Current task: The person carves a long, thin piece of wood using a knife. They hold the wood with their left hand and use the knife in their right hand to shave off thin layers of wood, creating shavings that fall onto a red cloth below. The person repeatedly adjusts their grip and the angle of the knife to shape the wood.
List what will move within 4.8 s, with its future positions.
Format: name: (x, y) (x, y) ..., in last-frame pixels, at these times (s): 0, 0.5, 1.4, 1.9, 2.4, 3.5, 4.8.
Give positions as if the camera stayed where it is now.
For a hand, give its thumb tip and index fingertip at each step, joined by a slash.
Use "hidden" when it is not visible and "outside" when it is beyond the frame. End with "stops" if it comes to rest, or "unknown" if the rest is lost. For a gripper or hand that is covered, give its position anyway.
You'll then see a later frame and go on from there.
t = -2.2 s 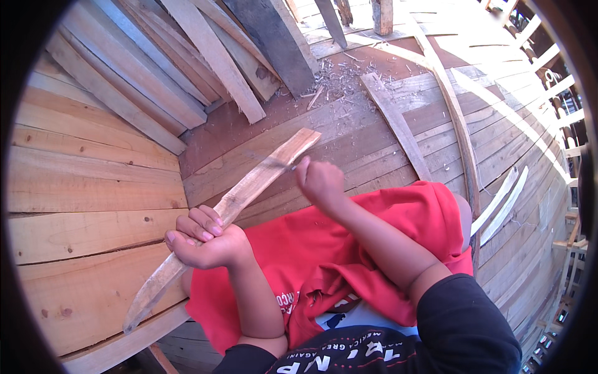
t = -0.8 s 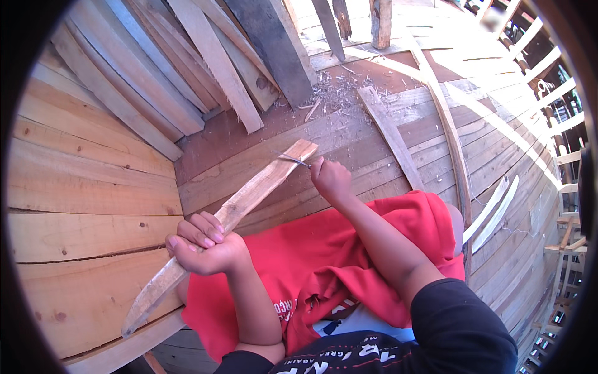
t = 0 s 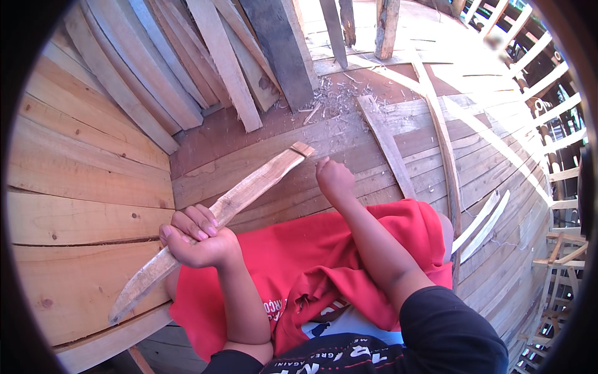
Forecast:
long tapered piece of wood: (222, 210) (216, 215) (205, 230) (199, 227) (194, 228) (196, 228) (181, 242)
carving knife: (313, 161) (303, 164) (302, 185) (284, 185) (292, 183) (262, 198) (299, 183)
left hand: (164, 227)/(187, 241) (158, 228)/(181, 245) (161, 224)/(185, 241) (155, 222)/(174, 240) (154, 221)/(172, 238) (159, 217)/(181, 235) (178, 213)/(194, 228)
right hand: (320, 159)/(323, 178) (311, 163)/(319, 180) (297, 188)/(306, 202) (291, 189)/(301, 197) (302, 185)/(311, 194) (277, 196)/(291, 207) (302, 184)/(312, 195)

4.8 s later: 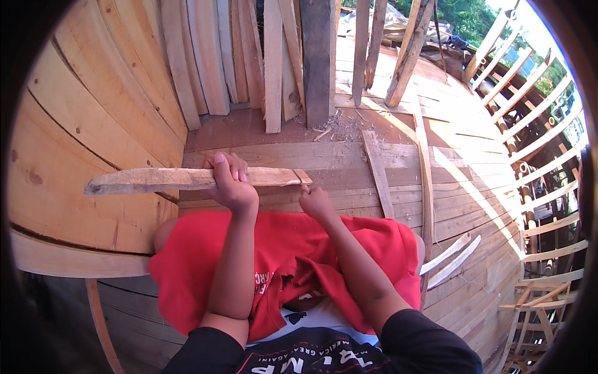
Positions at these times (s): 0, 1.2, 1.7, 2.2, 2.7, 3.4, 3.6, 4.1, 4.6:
long tapered piece of wood: (211, 179) (216, 173) (214, 173) (212, 175) (212, 177) (224, 178) (217, 178) (221, 180) (211, 181)
carving knife: (303, 183) (312, 184) (311, 185) (310, 190) (297, 181) (312, 182) (300, 181) (303, 180) (288, 178)
right hand: (306, 184)/(310, 197) (305, 188)/(308, 202) (310, 191)/(314, 203) (311, 195)/(314, 209) (302, 184)/(308, 201) (306, 183)/(311, 200) (301, 185)/(306, 200) (306, 183)/(310, 199) (298, 180)/(301, 194)

